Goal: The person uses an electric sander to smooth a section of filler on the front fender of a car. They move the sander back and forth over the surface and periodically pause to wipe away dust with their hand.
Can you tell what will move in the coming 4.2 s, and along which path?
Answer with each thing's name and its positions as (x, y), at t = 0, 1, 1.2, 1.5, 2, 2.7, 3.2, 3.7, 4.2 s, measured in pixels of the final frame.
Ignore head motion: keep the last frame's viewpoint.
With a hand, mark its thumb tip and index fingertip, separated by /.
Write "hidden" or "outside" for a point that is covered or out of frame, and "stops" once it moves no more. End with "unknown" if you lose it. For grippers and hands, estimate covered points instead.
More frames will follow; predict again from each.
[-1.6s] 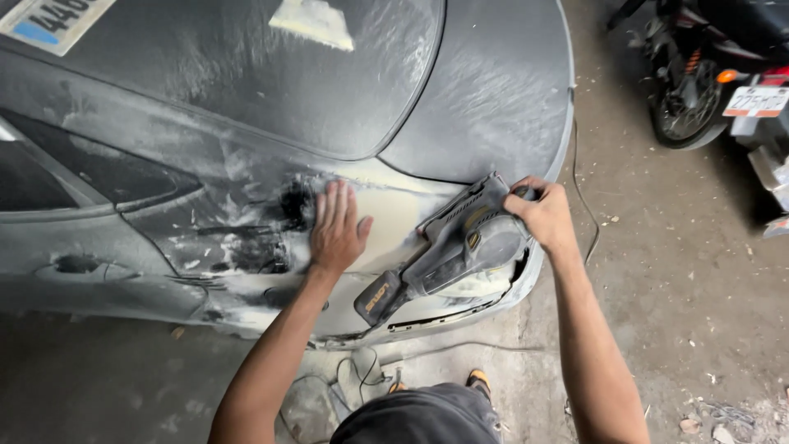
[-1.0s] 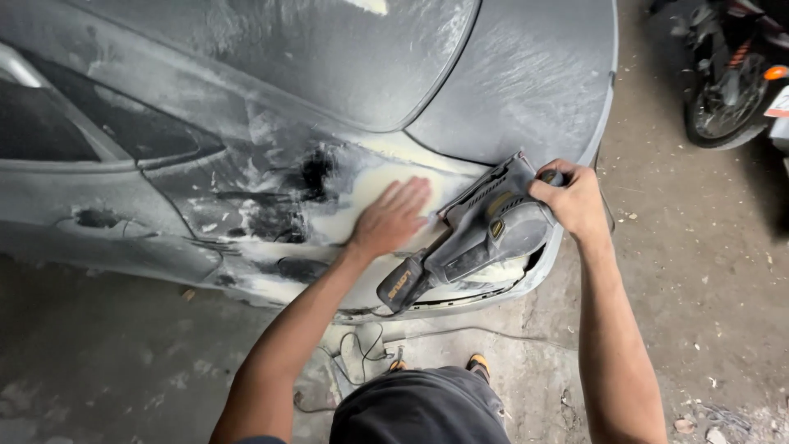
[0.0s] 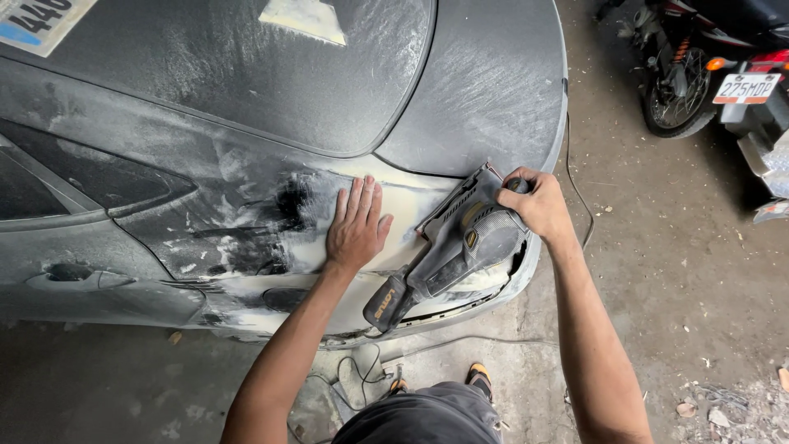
left hand: (391, 217)/(376, 184) (389, 218)/(376, 185) (394, 220)/(392, 207) (337, 177)/(336, 204) (365, 197)/(363, 213) (385, 201)/(361, 172) (403, 243)/(390, 213) (378, 212)/(352, 181) (394, 247)/(387, 217)

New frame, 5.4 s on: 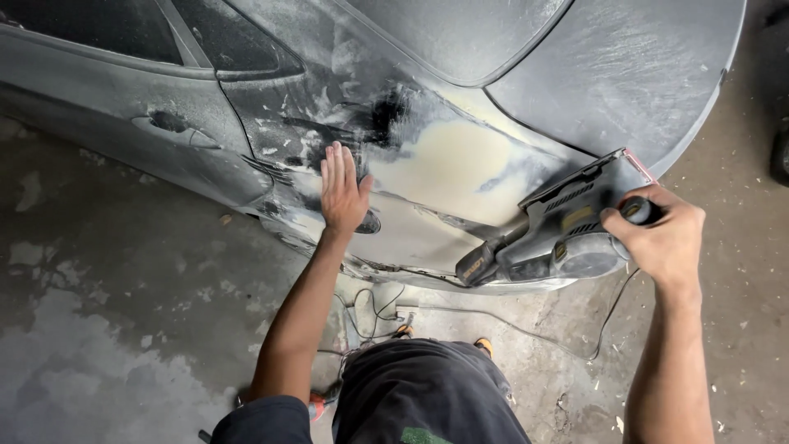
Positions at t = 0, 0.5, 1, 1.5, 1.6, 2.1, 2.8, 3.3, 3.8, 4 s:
grey Lotus electric sander: (562, 232) (555, 235) (558, 237) (558, 239) (555, 238) (557, 240) (556, 249) (556, 242) (549, 237) (549, 231)
left hand: (378, 181)/(354, 150) (435, 212)/(419, 181) (387, 179)/(358, 158) (362, 162)/(342, 156) (379, 169)/(359, 163) (386, 172)/(366, 167) (410, 195)/(389, 179) (402, 194)/(368, 174) (386, 180)/(353, 163) (437, 212)/(415, 183)
right hand: (610, 212)/(623, 208) (601, 211)/(613, 206) (602, 212)/(615, 207) (601, 213)/(615, 208) (599, 213)/(614, 208) (600, 215)/(614, 211) (598, 220)/(614, 214) (600, 218)/(613, 215) (600, 214)/(613, 208) (593, 210)/(608, 205)

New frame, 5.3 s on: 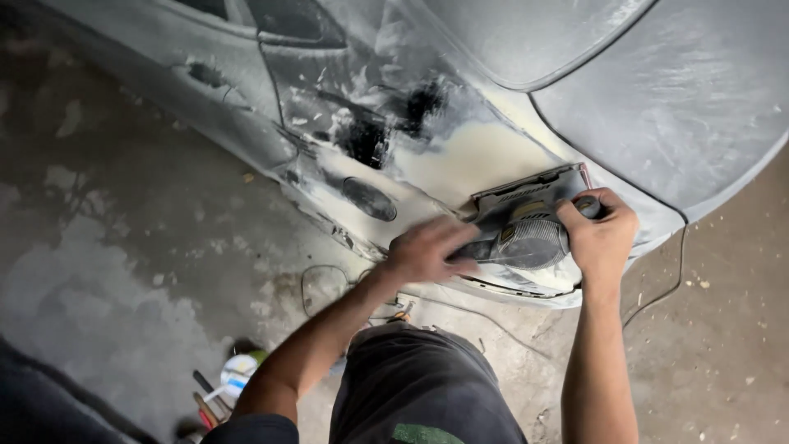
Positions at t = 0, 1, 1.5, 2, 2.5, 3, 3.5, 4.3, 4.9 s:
grey Lotus electric sander: (518, 224) (495, 198) (406, 218) (394, 206) (422, 214) (421, 217) (422, 216) (422, 214) (429, 216)
left hand: (472, 263)/(468, 221) (507, 257)/(482, 197) (394, 260)/(408, 205) (374, 212)/(384, 205) (401, 220)/(407, 215) (400, 219)/(407, 215) (401, 218)/(408, 213) (400, 218)/(409, 213) (409, 219)/(416, 213)
right hand: (565, 204)/(573, 205) (546, 185)/(554, 177) (455, 230)/(466, 233) (442, 227)/(449, 231) (474, 233)/(481, 236) (472, 233)/(479, 237) (474, 232)/(480, 235) (474, 233)/(481, 237) (481, 237)/(487, 241)

